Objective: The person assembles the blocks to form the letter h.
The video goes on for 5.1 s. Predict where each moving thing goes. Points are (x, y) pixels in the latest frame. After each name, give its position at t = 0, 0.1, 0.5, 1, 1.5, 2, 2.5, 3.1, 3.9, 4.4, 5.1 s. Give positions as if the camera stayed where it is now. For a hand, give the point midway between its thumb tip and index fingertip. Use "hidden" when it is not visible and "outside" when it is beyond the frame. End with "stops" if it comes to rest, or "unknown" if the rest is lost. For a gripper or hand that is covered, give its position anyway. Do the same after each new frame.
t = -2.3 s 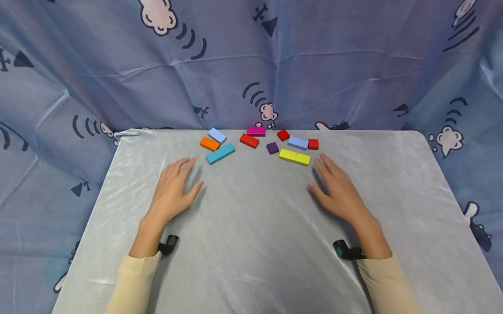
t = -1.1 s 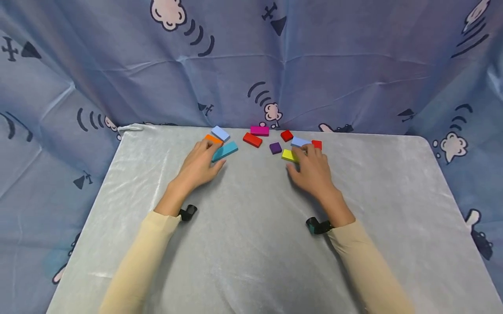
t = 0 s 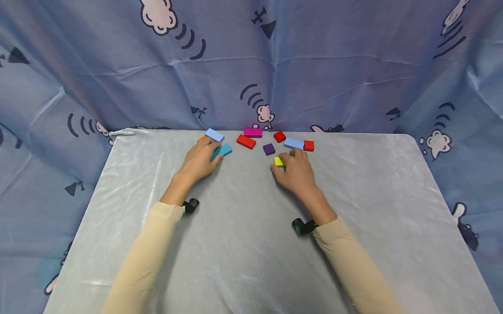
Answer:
long turquoise block: (220, 153) (220, 153) (220, 153) (222, 156) (221, 157) (219, 156) (221, 163) (219, 185) (212, 218) (220, 234) (220, 241)
left hand: (231, 151) (232, 151) (232, 152) (231, 154) (232, 156) (229, 161) (229, 167) (229, 185) (222, 217) (231, 228) (237, 245)

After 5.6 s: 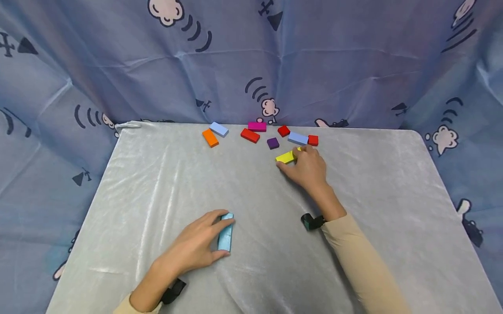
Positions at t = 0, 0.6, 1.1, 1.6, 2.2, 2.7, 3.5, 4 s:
long yellow block: (289, 156) (289, 155) (289, 156) (288, 155) (267, 166) (249, 179) (229, 195) (230, 195)
right hand: (294, 157) (294, 159) (294, 157) (294, 155) (273, 167) (254, 180) (235, 196) (237, 197)

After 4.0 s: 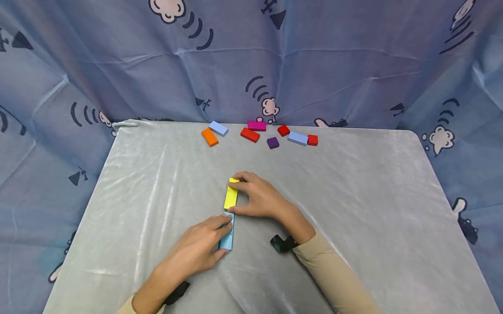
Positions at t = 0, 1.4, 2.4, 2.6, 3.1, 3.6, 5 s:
left hand: (238, 237) (240, 238) (242, 235) (243, 227) (245, 203) (241, 209) (243, 208)
right hand: (237, 197) (239, 197) (240, 190) (246, 184) (253, 177) (255, 175) (257, 174)

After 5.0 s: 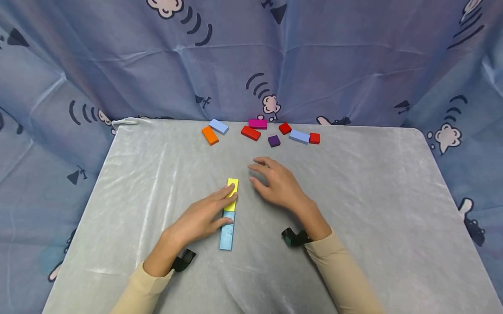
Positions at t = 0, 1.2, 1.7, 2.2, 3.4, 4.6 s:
periwinkle blue block: (299, 137) (299, 137) (299, 137) (295, 135) (289, 142) (289, 148)
right hand: (258, 173) (268, 167) (289, 142) (299, 133) (294, 141) (294, 147)

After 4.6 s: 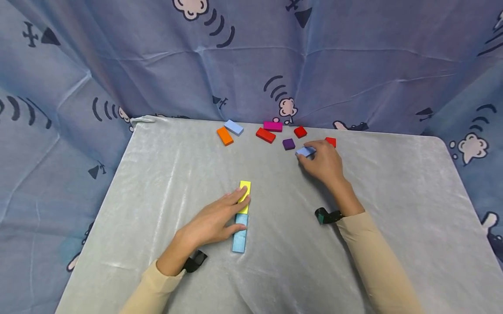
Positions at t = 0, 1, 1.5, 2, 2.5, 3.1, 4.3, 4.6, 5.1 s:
periwinkle blue block: (306, 152) (264, 164) (253, 167) (248, 171) stops
right hand: (310, 150) (271, 164) (259, 167) (254, 170) (254, 172) (254, 172) (253, 173) (254, 172) (255, 163)

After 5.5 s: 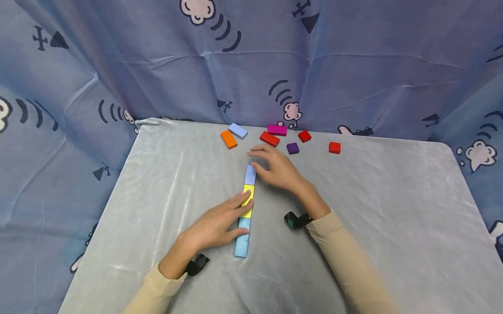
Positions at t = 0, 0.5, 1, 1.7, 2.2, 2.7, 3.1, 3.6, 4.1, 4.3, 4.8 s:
periwinkle blue block: (238, 131) (238, 131) (238, 131) (236, 131) (237, 134) (244, 138) (245, 141) (252, 147) (254, 155) stops
right hand: (258, 160) (259, 151) (253, 145) (243, 134) (242, 134) (247, 139) (251, 142) (258, 149) (260, 157) stops

